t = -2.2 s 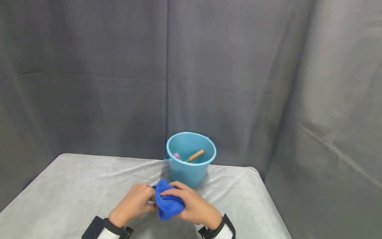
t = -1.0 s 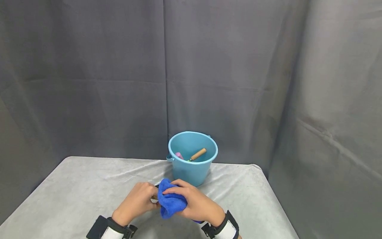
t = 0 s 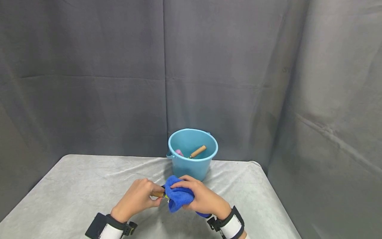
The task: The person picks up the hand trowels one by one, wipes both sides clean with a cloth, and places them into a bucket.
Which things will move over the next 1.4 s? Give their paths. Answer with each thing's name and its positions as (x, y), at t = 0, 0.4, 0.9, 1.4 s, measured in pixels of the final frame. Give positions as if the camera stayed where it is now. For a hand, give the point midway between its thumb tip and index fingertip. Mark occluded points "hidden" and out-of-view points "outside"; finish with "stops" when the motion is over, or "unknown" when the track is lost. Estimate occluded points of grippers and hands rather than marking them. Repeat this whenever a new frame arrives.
blue and gray cleaning cloth: (178, 195) (183, 192) (190, 185) (185, 177)
right hand: (179, 193) (183, 189) (191, 181) (188, 174)

